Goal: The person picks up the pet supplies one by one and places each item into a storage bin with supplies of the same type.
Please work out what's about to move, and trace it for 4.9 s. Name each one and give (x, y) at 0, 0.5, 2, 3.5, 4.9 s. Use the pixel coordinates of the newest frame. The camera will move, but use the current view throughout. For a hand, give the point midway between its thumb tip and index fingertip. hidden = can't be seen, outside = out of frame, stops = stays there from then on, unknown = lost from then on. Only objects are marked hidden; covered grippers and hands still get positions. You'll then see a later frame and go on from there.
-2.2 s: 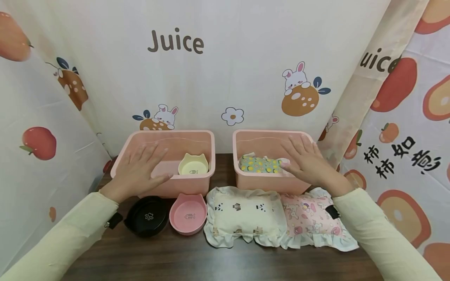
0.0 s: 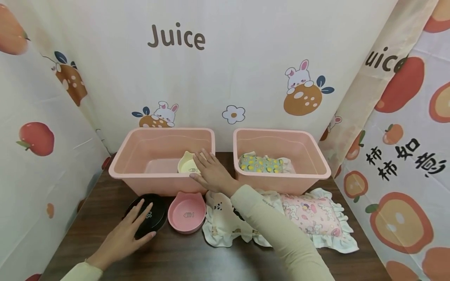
black pet bowl: (148, 215) (148, 215) (147, 213) (142, 219) (129, 166)
left hand: (153, 219) (158, 229) (153, 231) (147, 232) (133, 182)

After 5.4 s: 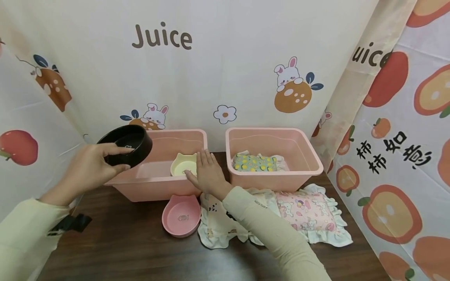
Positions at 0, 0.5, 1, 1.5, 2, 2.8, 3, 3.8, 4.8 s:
black pet bowl: (126, 146) (143, 139) (150, 140) (151, 143) (152, 158) (157, 166) stops
left hand: (128, 159) (141, 147) (147, 145) (146, 150) (152, 163) (155, 171) stops

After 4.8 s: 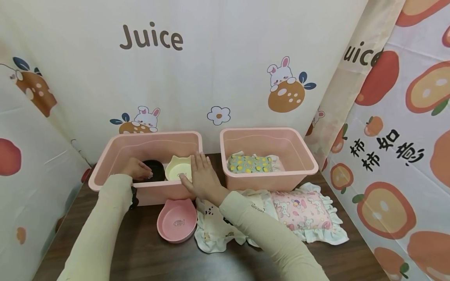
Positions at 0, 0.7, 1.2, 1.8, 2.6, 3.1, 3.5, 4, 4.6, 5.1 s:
left hand: (150, 175) (151, 177) (151, 177) (151, 165) (167, 201) (178, 230) (181, 238) (183, 241) stops

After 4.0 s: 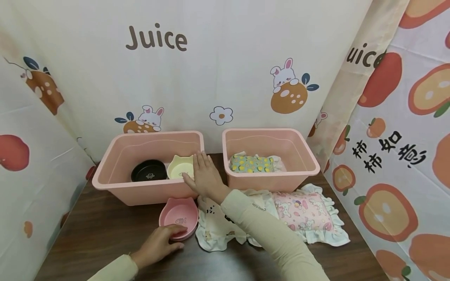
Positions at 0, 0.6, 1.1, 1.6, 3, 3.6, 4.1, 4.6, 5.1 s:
pink cat-ear pet bowl: (179, 219) (179, 218) (178, 219) (175, 222) (163, 236) (159, 231) (157, 219) (147, 190) (143, 165)
left hand: (185, 239) (185, 240) (183, 242) (178, 246) (159, 245) (151, 245) (144, 236) (135, 207) (133, 180)

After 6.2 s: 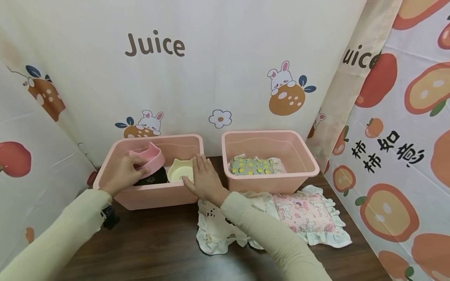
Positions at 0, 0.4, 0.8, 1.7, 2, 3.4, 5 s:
pink cat-ear pet bowl: (147, 161) (147, 164) (147, 166) (148, 171) (148, 171) (146, 173) (144, 175)
left hand: (146, 167) (149, 171) (149, 173) (151, 175) (152, 178) (148, 182) (153, 166)

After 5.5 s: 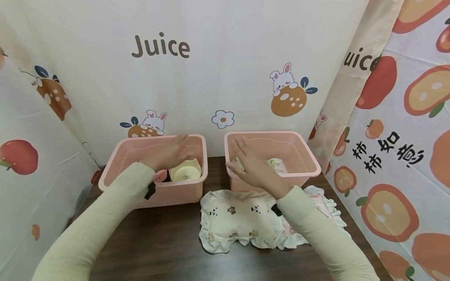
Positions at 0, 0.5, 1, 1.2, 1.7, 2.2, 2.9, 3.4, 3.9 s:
left hand: (189, 150) (226, 153) (236, 163) unknown
right hand: (230, 152) (260, 170) (266, 194) (265, 198) (256, 206) (241, 215) (235, 222) (233, 220) (236, 224)

